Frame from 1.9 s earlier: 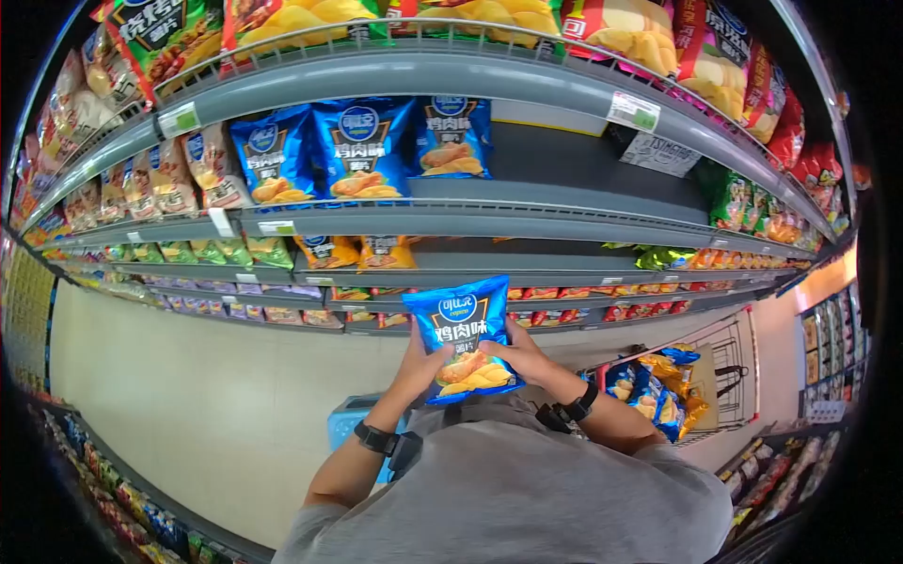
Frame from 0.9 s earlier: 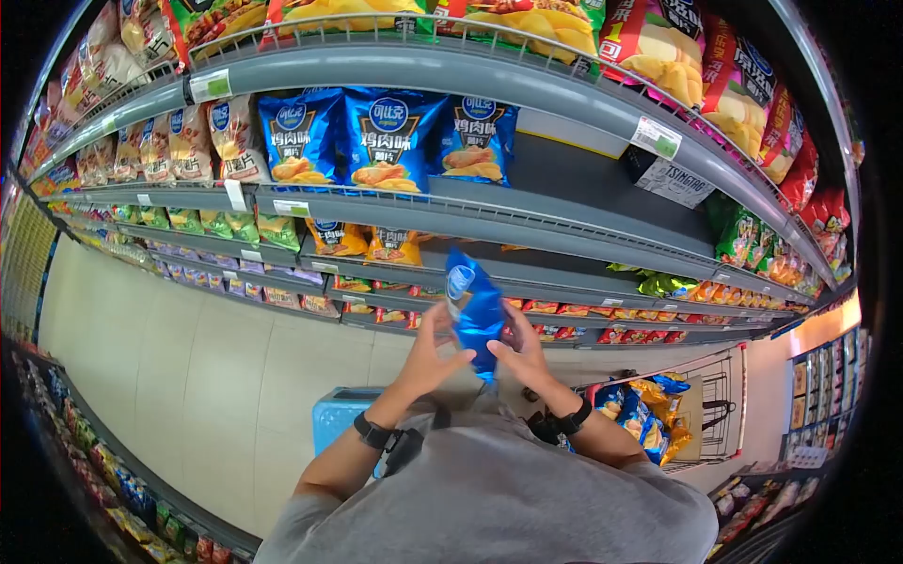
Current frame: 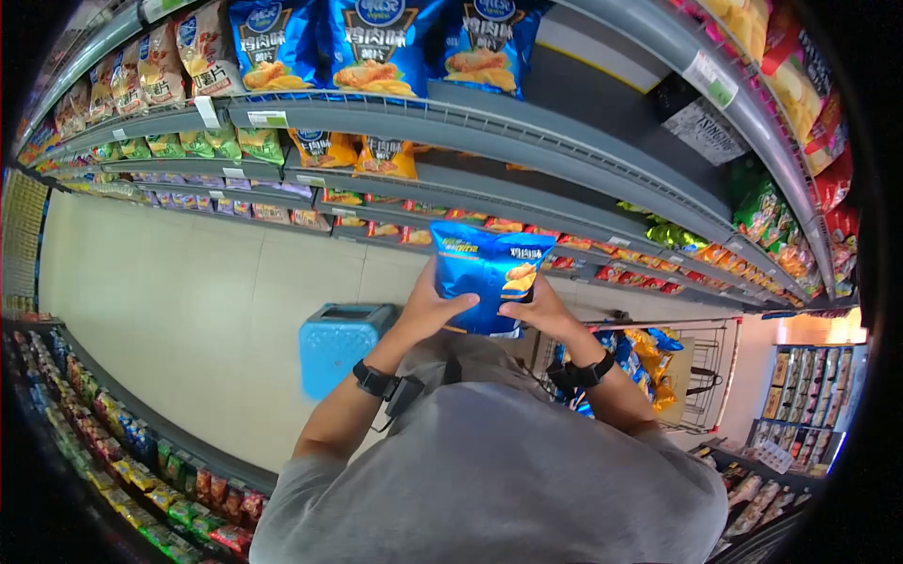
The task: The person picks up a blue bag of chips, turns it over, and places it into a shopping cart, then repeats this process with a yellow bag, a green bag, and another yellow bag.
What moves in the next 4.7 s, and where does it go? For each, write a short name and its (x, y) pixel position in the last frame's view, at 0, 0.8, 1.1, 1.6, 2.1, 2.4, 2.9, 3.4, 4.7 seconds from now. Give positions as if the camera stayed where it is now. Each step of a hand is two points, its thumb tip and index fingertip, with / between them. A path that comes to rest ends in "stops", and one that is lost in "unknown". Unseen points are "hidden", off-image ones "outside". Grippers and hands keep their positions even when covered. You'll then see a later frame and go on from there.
blue chicken-flavor chip bag: (487, 278) (570, 297) (588, 284) (567, 254) (574, 229) (600, 219) (593, 215) (545, 165) (265, 0)
left hand: (478, 297)/(460, 252) (573, 317)/(552, 272) (591, 301)/(571, 262) (564, 243)/(544, 224) (546, 250)/(537, 218) (572, 249)/(581, 202) (562, 248)/(581, 212) (519, 188)/(501, 148) (204, 17)/outside
right hand: (499, 309)/(507, 266) (585, 323)/(577, 288) (604, 311)/(592, 278) (590, 251)/(569, 246) (601, 221)/(570, 221) (630, 210)/(589, 207) (626, 209)/(586, 203) (577, 209)/(571, 156) (321, 4)/outside

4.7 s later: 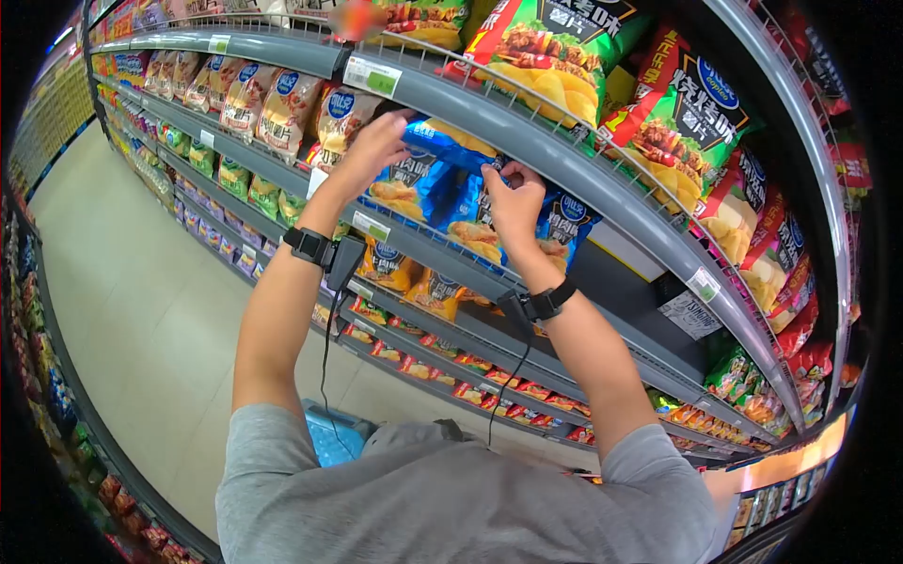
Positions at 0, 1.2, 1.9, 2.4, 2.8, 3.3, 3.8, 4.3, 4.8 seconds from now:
blue chicken-flavor chip bag: hidden hidden (606, 516) (587, 515) (595, 514) (622, 476) (523, 378) (521, 390) (593, 427)
left hand: (406, 126)/(414, 115) (483, 306)/(486, 306) (536, 466)/(537, 465) (566, 479)/(567, 476) (565, 469)/(565, 467) (566, 433)/(564, 434) (507, 360)/(523, 373) (511, 397)/(509, 384) (583, 440)/(574, 411)
right hand: (483, 172)/(496, 173) (567, 372)/(560, 368) (569, 531)/(564, 529) (574, 519)/(568, 521) (581, 526)/(580, 528) (629, 483)/(628, 484) (533, 419)/(539, 417) (551, 419)/(558, 394) (598, 437)/(593, 423)

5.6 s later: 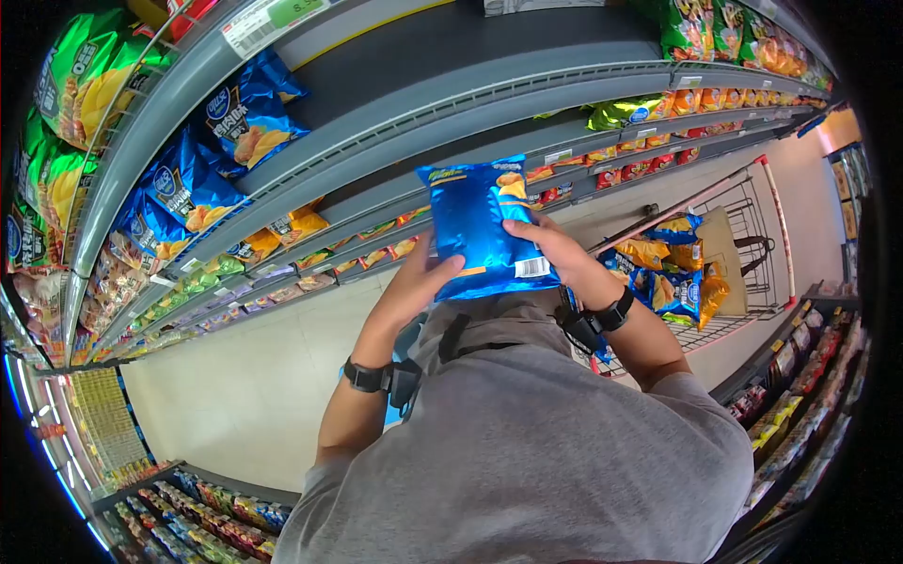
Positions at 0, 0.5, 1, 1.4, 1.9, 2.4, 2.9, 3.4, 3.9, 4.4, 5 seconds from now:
blue chicken-flavor chip bag: (485, 228) (470, 204) (506, 206) (527, 208) (485, 216) (422, 186) (279, 247) (187, 204) (168, 185) hidden hidden
left hand: (461, 256)/(446, 227) (435, 271)/(432, 227) (478, 268)/(498, 255) (514, 285)/(524, 256) (481, 298)/(487, 256) (373, 281)/(355, 234) (256, 282)/(280, 245) (168, 297)/(156, 251) (116, 223)/(125, 196) (135, 203)/(129, 190) (143, 195)/(138, 180)
right hand: (507, 223)/(496, 212) (501, 194)/(489, 194) (542, 185)/(513, 197) (563, 186)/(530, 196) (526, 188)/(496, 199) (436, 197)/(442, 170) (287, 267)/(292, 218) (186, 212)/(189, 184) (171, 213)/(155, 164) (164, 154)/(160, 138) (158, 184)/(155, 154)

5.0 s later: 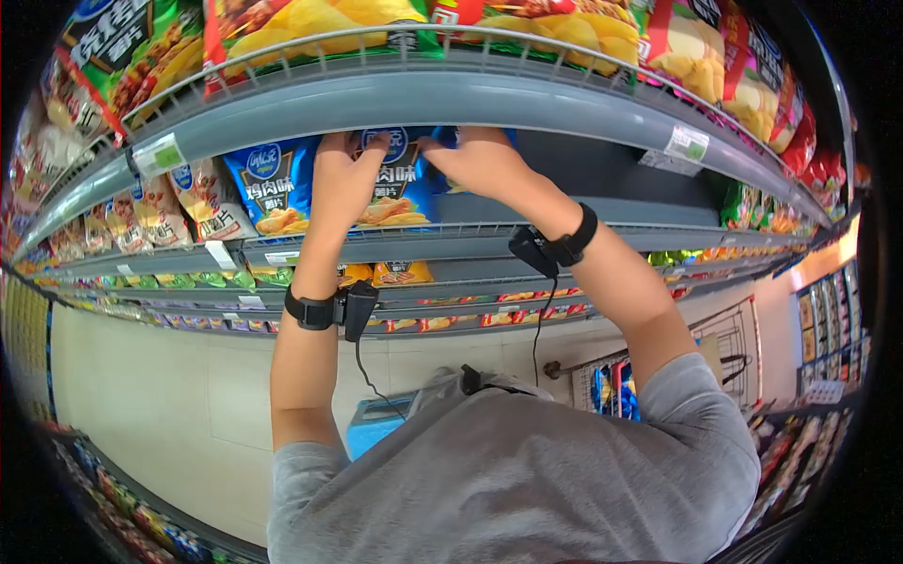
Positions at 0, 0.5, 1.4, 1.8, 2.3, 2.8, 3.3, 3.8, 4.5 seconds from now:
yellow beef-flavor chip bag: (680, 358) (680, 358) (680, 358) (665, 359) (672, 364) (659, 362) (551, 413) (507, 416) (517, 427)
left hand: (388, 135)/(375, 112) (485, 251)/(489, 241) (526, 375)/(525, 374) (557, 388)/(554, 385) (564, 398)/(562, 394) (613, 350)/(623, 355) (536, 405)/(521, 381) (490, 433)/(464, 405) (510, 435)/(489, 396)
right hand: (425, 143)/(431, 107) (537, 288)/(528, 278) (645, 400)/(643, 400) (668, 370)/(667, 377) (674, 369)/(674, 370) (662, 388)/(666, 388) (557, 425)/(561, 379) (514, 402)/(511, 383) (532, 418)/(532, 384)

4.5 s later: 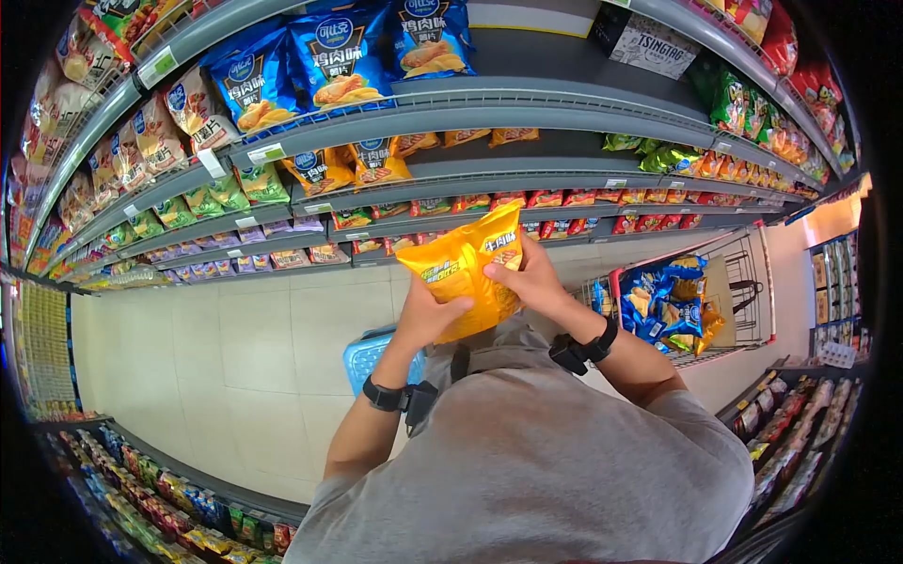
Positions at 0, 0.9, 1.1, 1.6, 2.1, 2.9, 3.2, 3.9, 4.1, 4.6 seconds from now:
yellow beef-flavor chip bag: (467, 272) (460, 260) (469, 246) (468, 249) (478, 252) (593, 201) (604, 190) (518, 187) (498, 183) (442, 147)
left hand: (465, 290)/(444, 251) (433, 257)/(434, 241) (447, 270)/(451, 257) (447, 269)/(451, 259) (463, 259)/(454, 240) (560, 199)/(557, 198) (562, 200)/(549, 187) (513, 194)/(504, 188) (492, 188)/(485, 182) (440, 159)/(418, 141)
right hand: (488, 269)/(489, 237) (474, 260)/(469, 246) (488, 238)/(478, 233) (488, 236)/(475, 237) (496, 266)/(491, 240) (604, 211)/(587, 197) (603, 200)/(592, 188) (537, 183)/(537, 172) (516, 176)/(510, 174) (469, 152)/(467, 142)

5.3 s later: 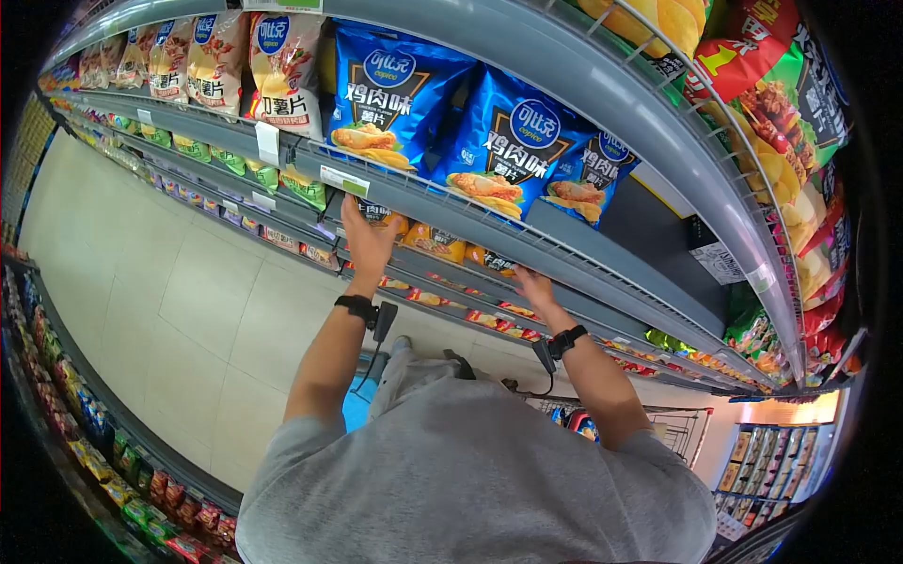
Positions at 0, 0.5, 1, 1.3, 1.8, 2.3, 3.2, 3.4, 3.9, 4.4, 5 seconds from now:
left hand: (392, 216)/(352, 194) (396, 203)/(373, 187) (401, 207)/(367, 192) (412, 218)/(383, 197) (431, 219)/(430, 213) (428, 219)/(428, 212) (446, 224)/(446, 217) (445, 220)/(445, 214) (453, 265)/(456, 256) (461, 358)/(463, 356) (517, 393)/(516, 389)
right hand: (516, 267)/(518, 261) (526, 265)/(530, 258) (523, 258)/(527, 250) (526, 256)/(533, 247) (522, 259)/(524, 250) (512, 259)/(517, 254) (520, 263)/(519, 259) (507, 265)/(505, 266) (488, 279)/(484, 274) (557, 418)/(551, 417) (586, 456)/(579, 454)

